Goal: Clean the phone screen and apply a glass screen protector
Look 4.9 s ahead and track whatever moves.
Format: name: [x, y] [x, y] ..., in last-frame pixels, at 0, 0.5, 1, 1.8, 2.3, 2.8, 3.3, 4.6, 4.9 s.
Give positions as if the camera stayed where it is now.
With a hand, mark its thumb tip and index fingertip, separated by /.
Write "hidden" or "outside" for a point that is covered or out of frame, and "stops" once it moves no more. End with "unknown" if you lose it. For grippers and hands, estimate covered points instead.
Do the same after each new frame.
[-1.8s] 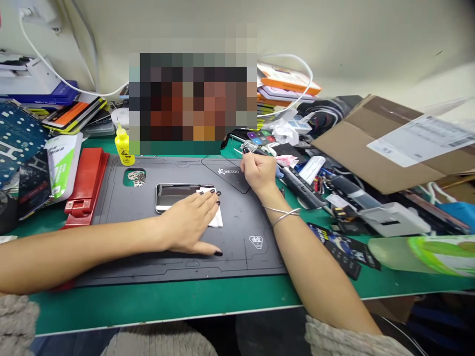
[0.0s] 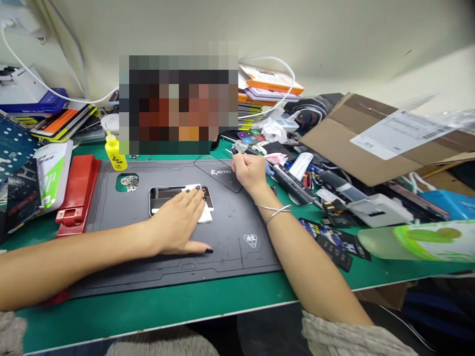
white cleaning wipe: [199, 203] [206, 210] [200, 202] [202, 205] [203, 211] [196, 200] [198, 200] [201, 210] [198, 205]
right hand: [232, 152]/[236, 174] [232, 152]/[236, 174] [231, 152]/[237, 174] [224, 158]/[238, 175] stops

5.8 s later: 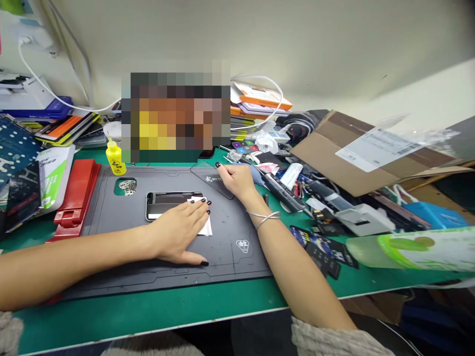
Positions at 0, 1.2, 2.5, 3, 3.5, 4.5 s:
white cleaning wipe: [200, 216] [188, 214] [178, 203] [186, 212] [186, 204] [192, 216]
left hand: [204, 256]/[205, 212] [197, 254]/[193, 209] [196, 241]/[184, 200] [200, 257]/[192, 209] [200, 246]/[194, 201] [200, 258]/[196, 210]

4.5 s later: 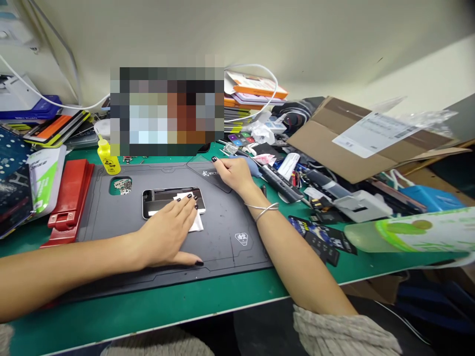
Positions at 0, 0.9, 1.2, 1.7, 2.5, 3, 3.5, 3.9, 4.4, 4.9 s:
white cleaning wipe: [189, 213] [180, 200] [186, 209] [180, 201] [184, 206] [180, 199] [180, 202] [185, 208] [183, 205] [180, 199]
left hand: [199, 254]/[193, 206] [196, 243]/[186, 199] [199, 253]/[190, 205] [196, 241]/[187, 198] [196, 242]/[188, 201] [195, 239]/[186, 198] [195, 242]/[186, 198] [196, 245]/[189, 202] [196, 244]/[188, 201] [195, 239]/[186, 199]

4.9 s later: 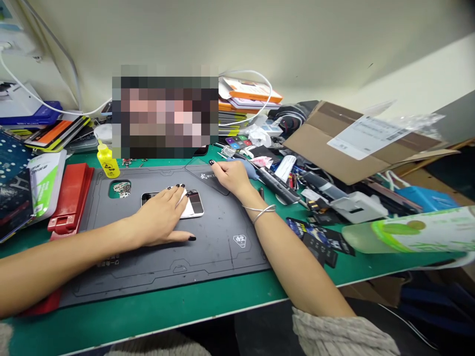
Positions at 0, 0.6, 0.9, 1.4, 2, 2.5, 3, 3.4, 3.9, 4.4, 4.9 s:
white cleaning wipe: [179, 203] [181, 205] [180, 207] [176, 202] [180, 206] [172, 200] [165, 206] [150, 204] [150, 211] [148, 205] [149, 204]
left hand: [194, 242]/[185, 202] [195, 245]/[185, 202] [195, 247]/[184, 202] [193, 243]/[183, 201] [194, 247]/[184, 202] [191, 246]/[181, 201] [177, 250]/[171, 206] [164, 250]/[158, 206] [165, 255]/[158, 209] [162, 247]/[155, 205] [154, 212]/[154, 202]

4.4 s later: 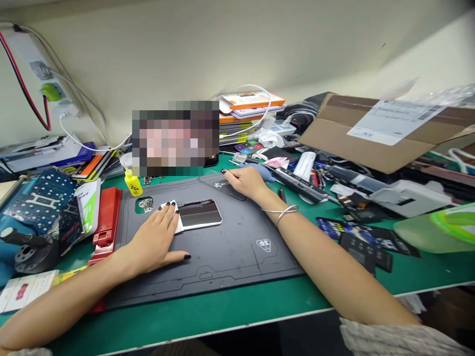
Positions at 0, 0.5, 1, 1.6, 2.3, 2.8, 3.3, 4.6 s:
white cleaning wipe: [171, 217] [172, 215] [175, 218] [175, 217] [178, 223] [175, 216] [179, 223] [178, 220]
left hand: [188, 255]/[178, 216] [177, 222]/[176, 213] stops

